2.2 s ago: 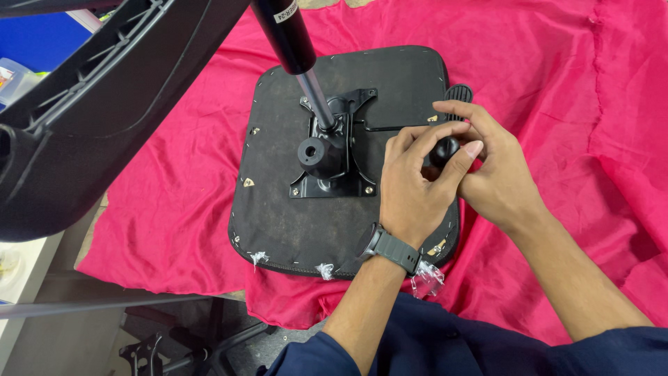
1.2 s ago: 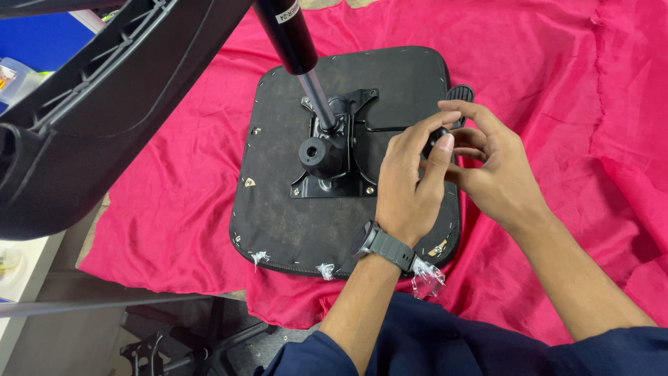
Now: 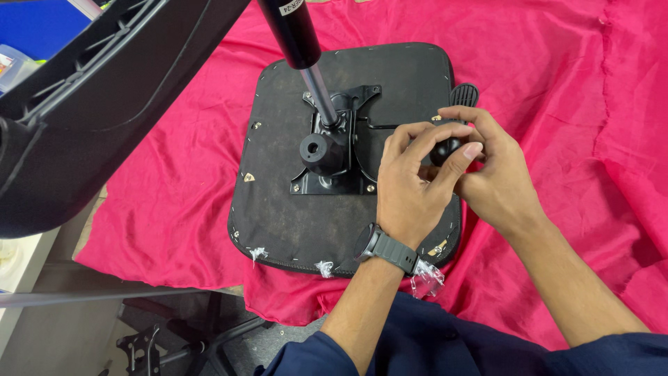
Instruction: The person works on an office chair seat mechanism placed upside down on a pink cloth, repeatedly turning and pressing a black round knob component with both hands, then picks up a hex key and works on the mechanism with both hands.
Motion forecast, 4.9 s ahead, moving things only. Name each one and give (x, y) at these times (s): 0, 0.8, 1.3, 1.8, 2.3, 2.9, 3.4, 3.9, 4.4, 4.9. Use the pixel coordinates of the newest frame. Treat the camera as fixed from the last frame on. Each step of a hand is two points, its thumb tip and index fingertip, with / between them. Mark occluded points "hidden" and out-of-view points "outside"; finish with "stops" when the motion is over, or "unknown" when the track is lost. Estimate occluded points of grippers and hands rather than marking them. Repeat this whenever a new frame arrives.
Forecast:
left hand: (476, 150)/(464, 134) (472, 151)/(460, 126) (469, 154)/(460, 131) (466, 148)/(460, 125) (484, 155)/(465, 130) (468, 150)/(465, 127) (461, 144)/(461, 118) (480, 153)/(471, 133) (476, 150)/(465, 126) (466, 144)/(463, 123)
right hand: (445, 170)/(444, 116) (441, 171)/(437, 117) (436, 167)/(442, 114) (452, 168)/(443, 104) (452, 157)/(444, 115) (441, 161)/(451, 113) (448, 170)/(445, 105) (451, 168)/(446, 113) (443, 163)/(446, 108) (455, 166)/(446, 101)

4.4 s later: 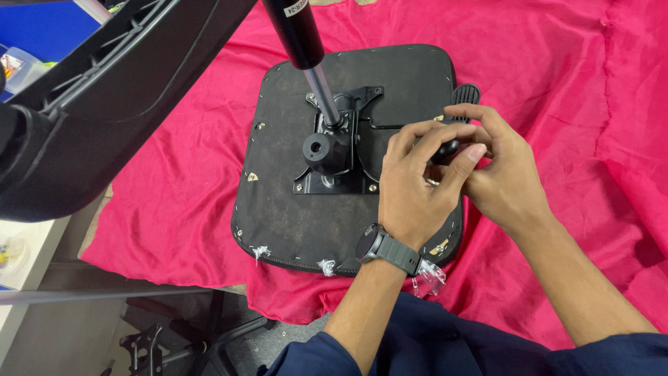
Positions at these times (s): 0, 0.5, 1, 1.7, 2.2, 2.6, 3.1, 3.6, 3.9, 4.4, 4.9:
screwdriver with black and red handle: (445, 154) (445, 148) (447, 147) (454, 144) (454, 150) (453, 144) (448, 146) (451, 154) (452, 149) (450, 146) (454, 151)
left hand: (479, 153)/(468, 129) (469, 147)/(466, 126) (471, 146)/(465, 123) (476, 150)/(469, 120) (478, 155)/(477, 124) (467, 150)/(474, 119) (469, 146)/(470, 121) (483, 155)/(481, 135) (478, 147)/(476, 127) (474, 146)/(472, 122) (482, 151)/(470, 128)
right hand: (446, 165)/(449, 112) (458, 169)/(449, 104) (454, 167)/(457, 105) (461, 165)/(464, 101) (461, 166)/(463, 111) (452, 162)/(462, 110) (452, 167)/(455, 106) (457, 169)/(457, 114) (454, 164)/(462, 111) (458, 171)/(461, 109) (459, 172)/(456, 114)

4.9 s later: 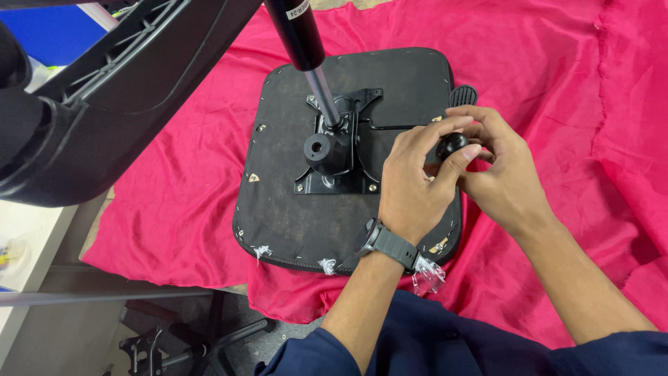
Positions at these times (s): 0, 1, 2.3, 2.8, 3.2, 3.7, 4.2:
screwdriver with black and red handle: (450, 148) (443, 151) (441, 153) (439, 161) (433, 151) (442, 156) (445, 160)
left hand: (476, 148)/(465, 125) (472, 154)/(464, 128) (468, 152)/(458, 128) (471, 157)/(461, 142) (458, 150)/(453, 132) (470, 157)/(458, 131) (472, 158)/(470, 136)
right hand: (455, 169)/(451, 112) (449, 163)/(454, 116) (450, 175)/(441, 116) (436, 165)/(439, 129) (437, 171)/(437, 117) (442, 171)/(439, 121) (440, 162)/(443, 127)

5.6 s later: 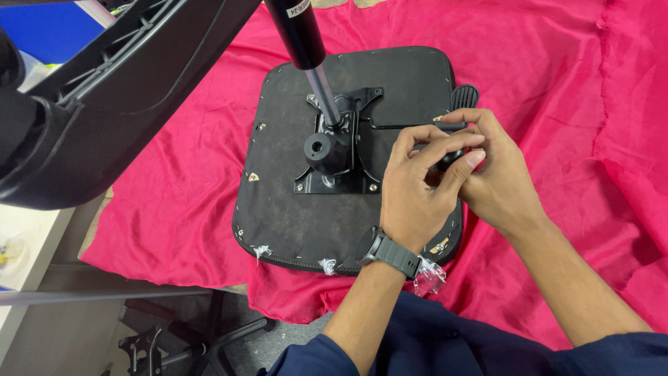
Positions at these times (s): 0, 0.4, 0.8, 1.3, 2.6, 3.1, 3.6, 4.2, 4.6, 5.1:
screwdriver with black and red handle: (449, 160) (441, 150) (441, 158) (449, 155) (445, 163) (444, 161) (450, 155) (417, 157) (429, 181) (419, 190)
left hand: (477, 159)/(475, 137) (458, 150)/(462, 125) (469, 157)/(467, 137) (471, 161)/(459, 133) (479, 158)/(473, 136) (473, 162)/(466, 138) (471, 159)/(473, 134) (432, 145)/(425, 121) (432, 160)/(431, 139) (419, 166)/(418, 148)
right hand: (445, 164)/(446, 121) (444, 170)/(446, 110) (449, 174)/(444, 112) (447, 169)/(451, 119) (446, 165)/(440, 118) (444, 169)/(445, 119) (455, 167)/(451, 117) (481, 181)/(491, 105) (497, 190)/(486, 137) (501, 189)/(488, 152)

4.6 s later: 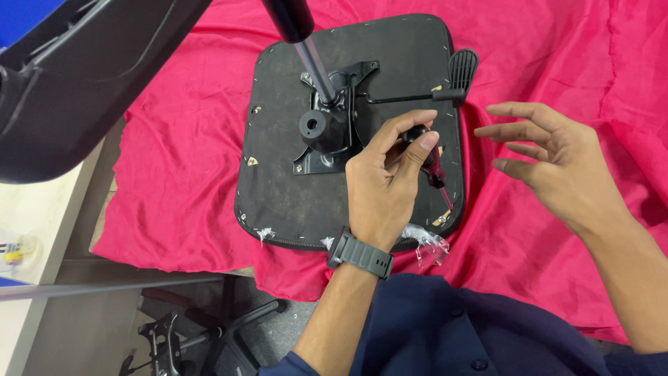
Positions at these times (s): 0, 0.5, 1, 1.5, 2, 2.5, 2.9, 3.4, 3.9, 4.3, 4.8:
screwdriver with black and red handle: (430, 161) (421, 171) (428, 175) (447, 174) (454, 184) (453, 183) (450, 176) (457, 183) (458, 187) (437, 174) (444, 180)
left hand: (433, 138)/(430, 115) (419, 145)/(417, 126) (433, 152)/(434, 136) (474, 180)/(466, 150) (483, 185)/(478, 164) (478, 181)/(482, 165) (479, 172)/(477, 146) (490, 184)/(483, 162) (496, 192)/(482, 167) (453, 174)/(458, 150) (474, 179)/(468, 150)
right hand: (505, 166)/(491, 110) (510, 164)/(494, 126) (496, 168)/(486, 127) (450, 206)/(434, 170) (456, 209)/(441, 181) (462, 219)/(444, 177) (461, 207)/(447, 168) (459, 209)/(454, 177) (456, 204)/(443, 173) (468, 203)/(441, 155) (463, 207)/(439, 165)

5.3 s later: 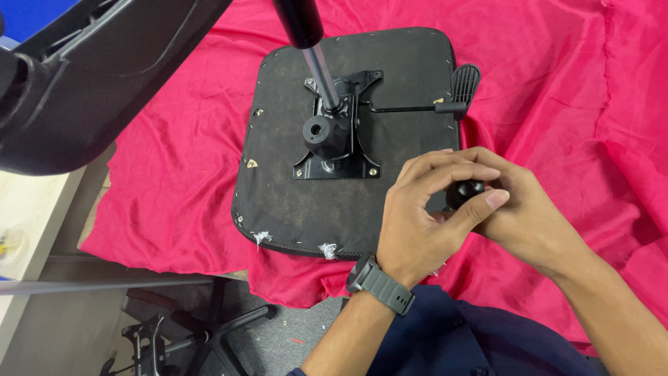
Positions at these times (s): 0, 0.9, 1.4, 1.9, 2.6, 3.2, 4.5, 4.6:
screwdriver with black and red handle: (462, 194) (445, 185) (453, 185) (452, 192) (455, 196) stops
left hand: (499, 199)/(485, 179) (466, 178)/(476, 163) (479, 185)/(480, 168) (490, 188)/(490, 174) (488, 196)/(491, 172) (493, 200)/(487, 184) (476, 209)/(477, 179) (479, 209)/(483, 177)
right hand: (460, 209)/(442, 171) (462, 207)/(449, 143) (459, 210)/(446, 140) (463, 224)/(449, 144) (461, 228)/(445, 154) (462, 223)/(448, 155) (474, 221)/(451, 150) (473, 223)/(451, 152)

